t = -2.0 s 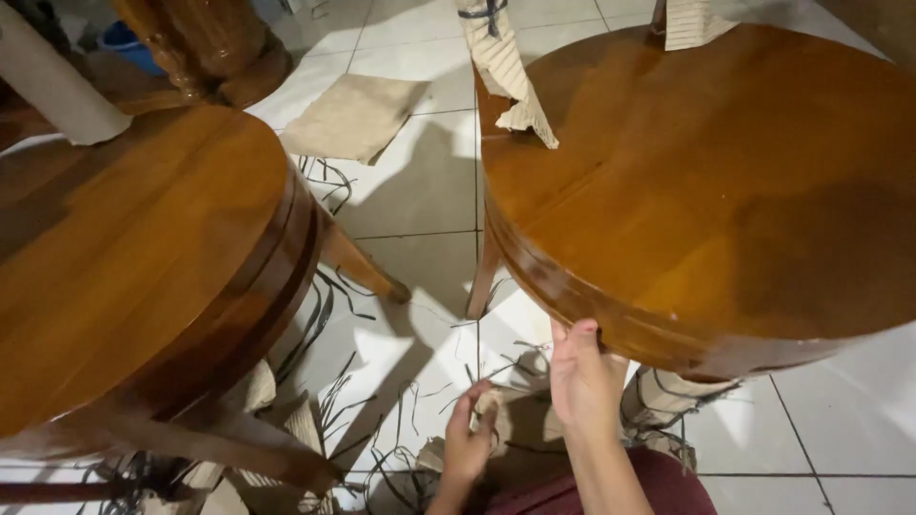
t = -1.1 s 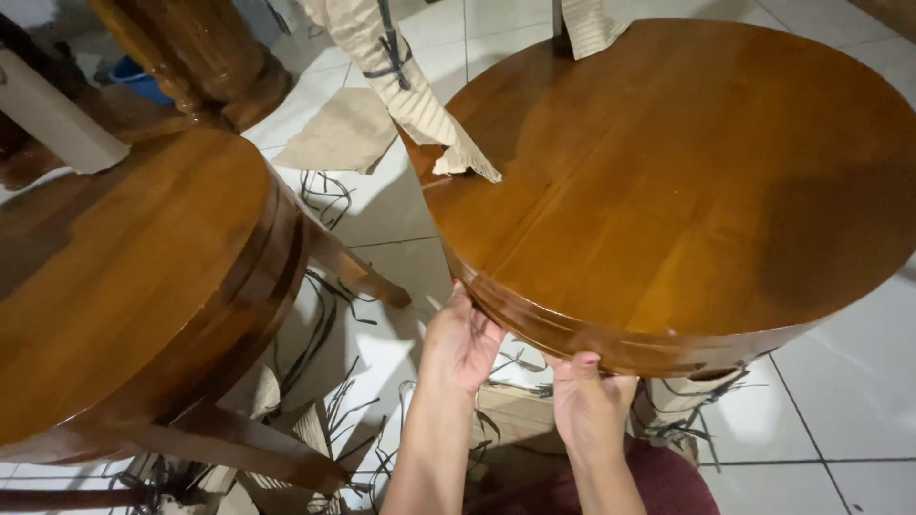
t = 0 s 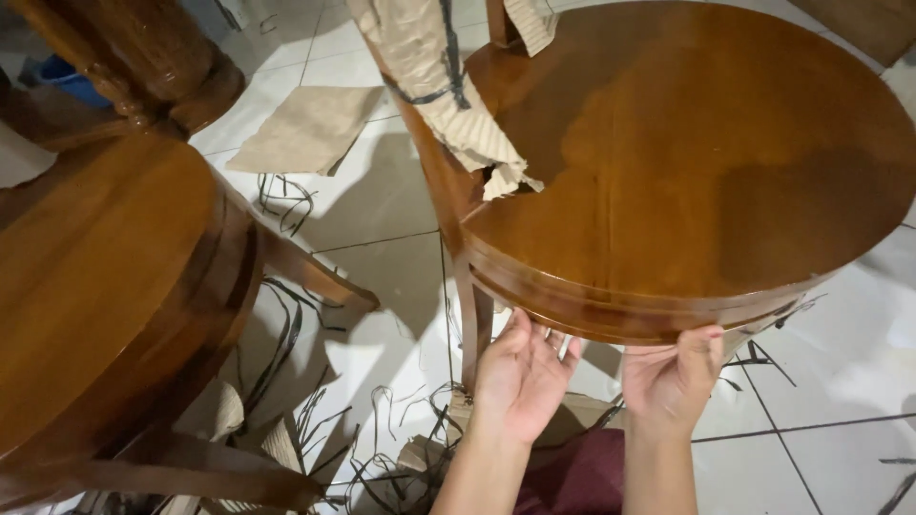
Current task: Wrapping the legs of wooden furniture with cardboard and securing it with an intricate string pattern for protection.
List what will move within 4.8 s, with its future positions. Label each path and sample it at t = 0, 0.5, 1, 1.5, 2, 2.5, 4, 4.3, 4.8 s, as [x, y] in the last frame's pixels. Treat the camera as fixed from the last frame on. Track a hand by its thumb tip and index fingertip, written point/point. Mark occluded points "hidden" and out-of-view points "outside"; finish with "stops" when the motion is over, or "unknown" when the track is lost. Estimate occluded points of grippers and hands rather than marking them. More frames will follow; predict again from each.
round wooden chair: [666, 172] [643, 175] [615, 192] [636, 181] [691, 187] [684, 185] [479, 240] stops
curled cardboard sheet: hidden hidden hidden hidden hidden hidden [420, 459] [411, 454] [384, 445]
left hand: [530, 318]/[529, 311] [444, 312]/[435, 288] [484, 333]/[483, 316] [522, 358]/[520, 342] [496, 283]/[516, 269] [500, 226]/[521, 221] outside outside outside
right hand: [712, 319]/[683, 286] [488, 294]/[491, 271] [500, 297]/[485, 307] [549, 297]/[548, 340] [591, 339]/[584, 351] [600, 341]/[582, 364] [503, 439]/[505, 457] [443, 471]/[406, 459] [434, 447]/[429, 441]

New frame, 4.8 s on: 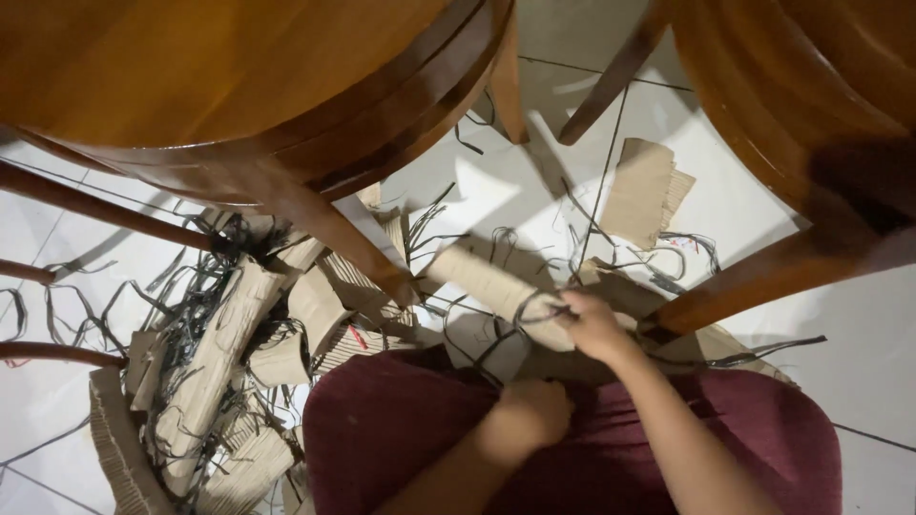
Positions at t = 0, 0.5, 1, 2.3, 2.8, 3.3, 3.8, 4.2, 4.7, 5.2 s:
curled cardboard sheet: [501, 293] [539, 242] [557, 261] [613, 311] [659, 347] [763, 337] [859, 314] [870, 318] [859, 326] [879, 333]
black plastic string: [532, 309] [549, 273] [559, 278] [683, 303] [772, 362] outside outside [884, 366] [793, 337] [806, 319]
left hand: [566, 412]/[560, 411] [543, 288]/[517, 253] [542, 292]/[542, 271] [561, 323]/[562, 323] [589, 329]/[589, 336] [673, 306]/[683, 309] [791, 308]/[782, 274] [807, 278]/[799, 230] [797, 278]/[769, 233] [813, 280]/[773, 244]
right hand: [557, 317]/[550, 309] [562, 303]/[569, 310] [572, 301]/[596, 262] [621, 304]/[620, 292] [686, 390]/[669, 338] [810, 335]/[834, 321] [857, 269]/[891, 256] [858, 273]/[848, 266] [739, 349]/[762, 343] [827, 303]/[815, 280]

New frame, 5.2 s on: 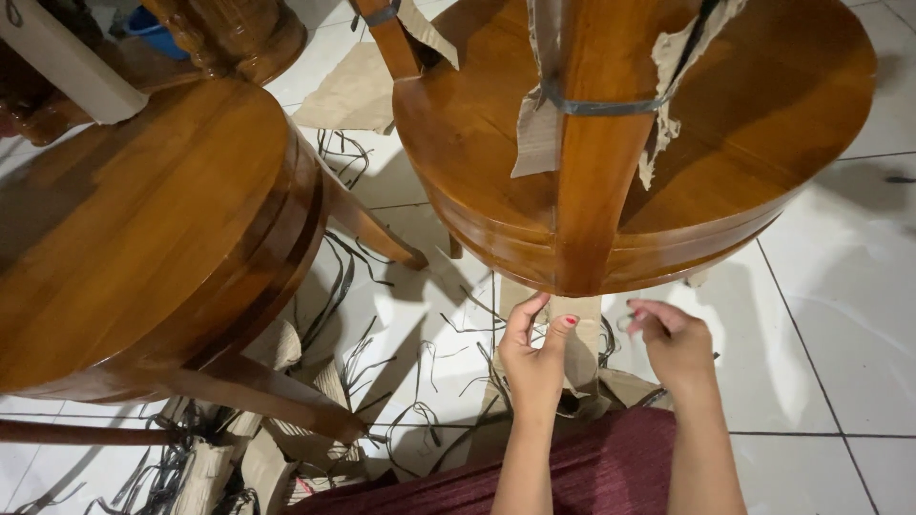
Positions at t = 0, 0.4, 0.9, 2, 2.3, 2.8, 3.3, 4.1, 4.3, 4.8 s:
black plastic string: [625, 343] [616, 328] [604, 307] [550, 309] [577, 319] [585, 326] [585, 329] [594, 323] [584, 326] [577, 314]
left hand: [573, 315]/[547, 297] [575, 316]/[548, 300] [547, 302]/[546, 285] [559, 315]/[558, 321] [575, 319]/[577, 324] [570, 332]/[576, 326] [588, 342]/[594, 339] [588, 324]/[597, 314] [580, 323]/[592, 324] [574, 315]/[569, 307]
right hand: [644, 324]/[628, 309] [610, 300]/[588, 320] [564, 312]/[592, 329] [562, 312]/[598, 275] [587, 313]/[604, 301] [582, 338]/[589, 326] [579, 348]/[588, 324] [604, 329]/[601, 320] [599, 325]/[590, 328] [603, 319]/[585, 321]

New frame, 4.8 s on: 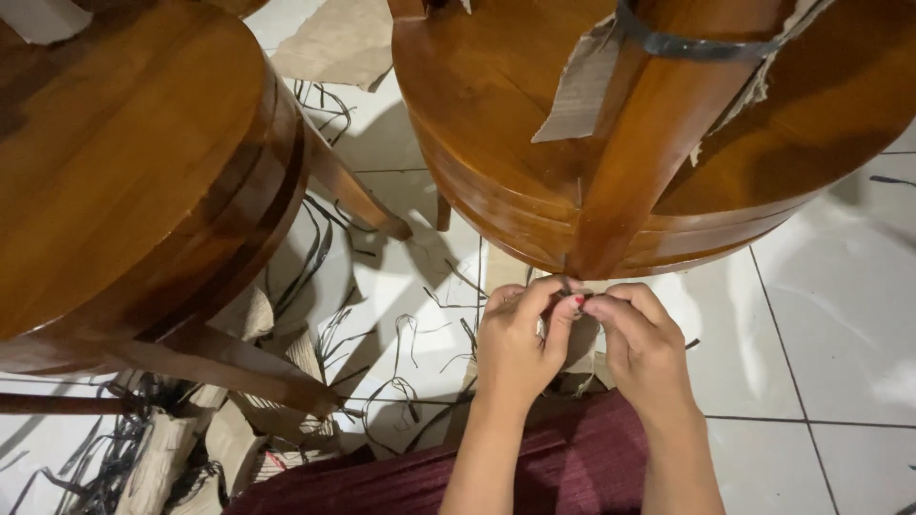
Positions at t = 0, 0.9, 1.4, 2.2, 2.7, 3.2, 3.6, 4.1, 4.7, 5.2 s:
black plastic string: [580, 298] [572, 305] [583, 310] [563, 304] [570, 311] [606, 298] [606, 296] [598, 304] stops
left hand: [580, 300]/[573, 291] [558, 321]/[565, 317] [578, 334]/[592, 341] [548, 316]/[546, 312] [584, 312]/[583, 312] [596, 301]/[603, 298] [597, 305]/[602, 303] [590, 302]/[595, 297] [588, 302]/[591, 294] [595, 340]/[598, 303]
right hand: [605, 305]/[587, 305] [610, 304]/[602, 306] [604, 284]/[609, 288] [603, 284]/[604, 287] [598, 285]/[603, 287] [606, 303]/[619, 303] [612, 305]/[612, 293] [601, 307]/[603, 302] [606, 312]/[601, 307] [599, 314]/[597, 303]

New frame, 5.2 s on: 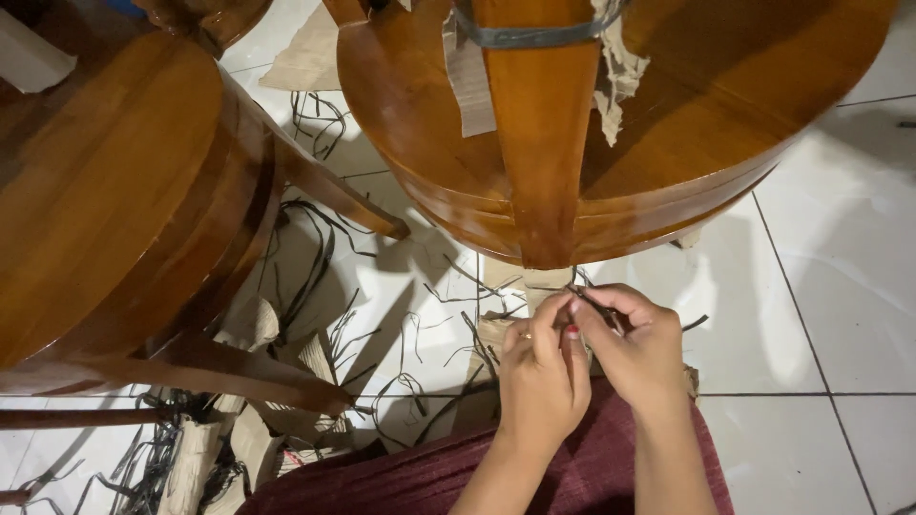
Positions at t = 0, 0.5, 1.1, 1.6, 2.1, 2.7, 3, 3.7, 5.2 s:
black plastic string: hidden hidden hidden [503, 360] [503, 360] [485, 360] [494, 355] [473, 384] [596, 338]
left hand: [569, 333]/[567, 296] [576, 307]/[532, 279] [540, 300]/[516, 301] [495, 489]/[496, 492] [491, 476]/[500, 482] [493, 471]/[499, 476] [486, 425]/[460, 385] [460, 389]/[471, 402] [549, 321]/[532, 287]
right hand: [579, 305]/[577, 293] [590, 291]/[575, 296] [602, 281]/[599, 280] [523, 392]/[526, 393] [515, 375]/[509, 384] [466, 346]/[461, 350] [463, 327]/[462, 334] [455, 402]/[451, 380] [573, 304]/[567, 286]

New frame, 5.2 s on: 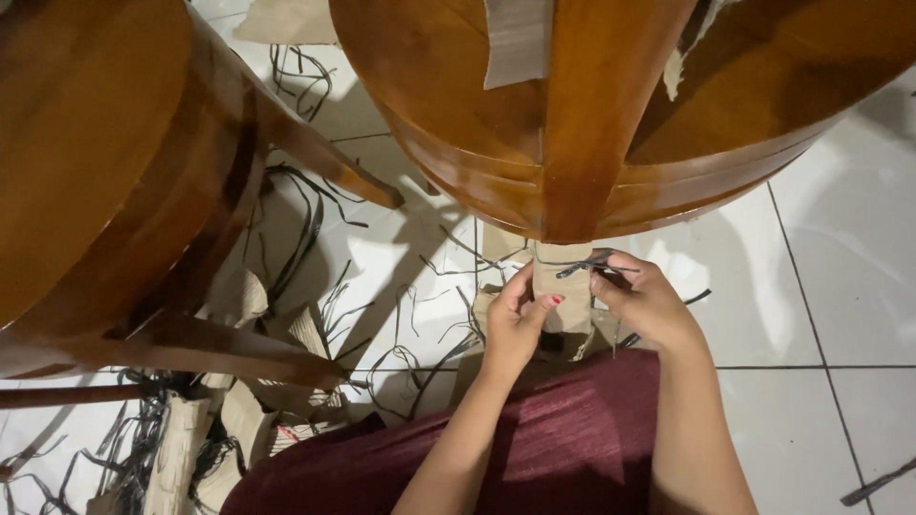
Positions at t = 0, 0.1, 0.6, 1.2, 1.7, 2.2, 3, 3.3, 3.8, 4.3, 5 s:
black plastic string: [601, 312] [600, 313] [563, 303] [576, 304] [591, 305] [577, 307] [566, 305] [587, 299] [583, 294] [593, 297] [582, 299]
left hand: [559, 295]/[542, 259] [554, 297]/[540, 262] [526, 288]/[519, 277] [532, 274]/[534, 265] [571, 296]/[537, 267] [544, 273]/[540, 259] [549, 298]/[541, 295] [583, 300]/[584, 308] [571, 294]/[580, 300] [576, 300]/[586, 301] [562, 293]/[570, 309]
right hand: [585, 278]/[578, 259] [585, 282]/[576, 260] [577, 294]/[574, 263] [582, 276]/[579, 253] [586, 266]/[591, 246] [591, 270]/[565, 247] [598, 274]/[585, 272] [598, 277]/[598, 266] [597, 313]/[585, 304] [611, 298]/[606, 292] [599, 308]/[592, 297]

